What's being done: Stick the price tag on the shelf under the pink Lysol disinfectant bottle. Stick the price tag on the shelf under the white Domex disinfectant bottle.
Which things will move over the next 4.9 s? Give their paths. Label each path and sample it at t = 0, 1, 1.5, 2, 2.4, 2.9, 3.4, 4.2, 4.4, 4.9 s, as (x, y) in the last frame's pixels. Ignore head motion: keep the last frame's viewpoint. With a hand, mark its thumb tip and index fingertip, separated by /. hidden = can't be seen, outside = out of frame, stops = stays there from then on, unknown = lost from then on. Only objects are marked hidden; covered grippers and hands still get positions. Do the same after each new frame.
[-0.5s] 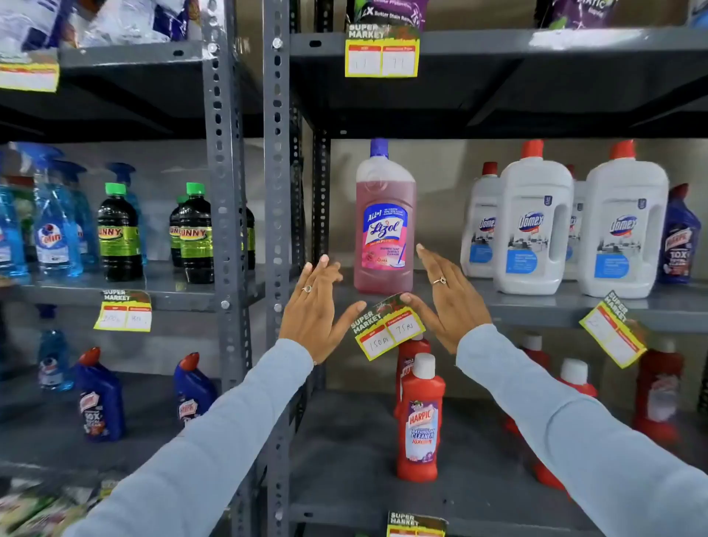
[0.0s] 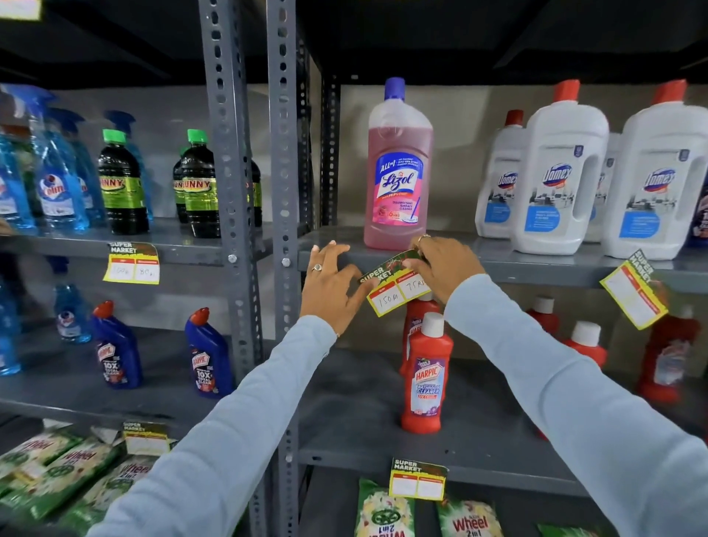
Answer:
yellow price tag marked 150/75: (395, 285) (388, 299) (392, 283) stops
yellow price tag marked 200/160: (635, 290) (635, 290) (635, 290) (635, 290) (635, 290) (635, 290) (629, 294) (645, 307) (649, 295) (648, 297)
left hand: (373, 278)/(356, 284) (373, 279)/(360, 281) (377, 262)/(363, 265) (381, 258)/(359, 260) (379, 260)/(360, 252) (550, 286)/(531, 269) (643, 251)/(639, 244) (631, 289)/(623, 288) (635, 276)/(624, 273) (631, 276)/(618, 275)
right hand: (407, 256)/(415, 252) (412, 283)/(418, 286) (414, 263)/(421, 269) (395, 263)/(426, 261) (400, 262)/(418, 247) (656, 285)/(681, 262) (665, 301)/(666, 299) (677, 286)/(674, 289) (679, 274)/(681, 280) (674, 273)/(697, 284)

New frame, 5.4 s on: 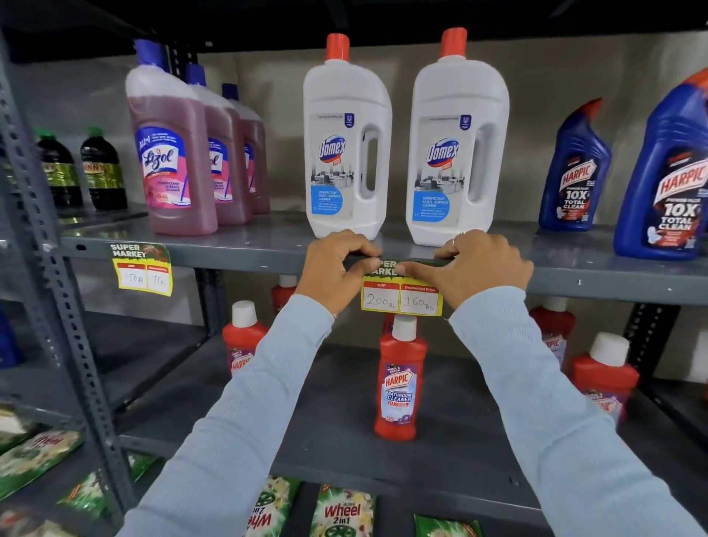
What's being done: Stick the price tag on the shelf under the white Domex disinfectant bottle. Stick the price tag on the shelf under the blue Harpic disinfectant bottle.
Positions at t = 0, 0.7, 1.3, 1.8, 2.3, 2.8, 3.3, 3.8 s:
left hand: (376, 260)/(377, 255) (579, 279)/(561, 264) outside outside outside outside outside outside
right hand: (403, 256)/(445, 261) (657, 284)/(651, 269) outside outside outside outside outside outside

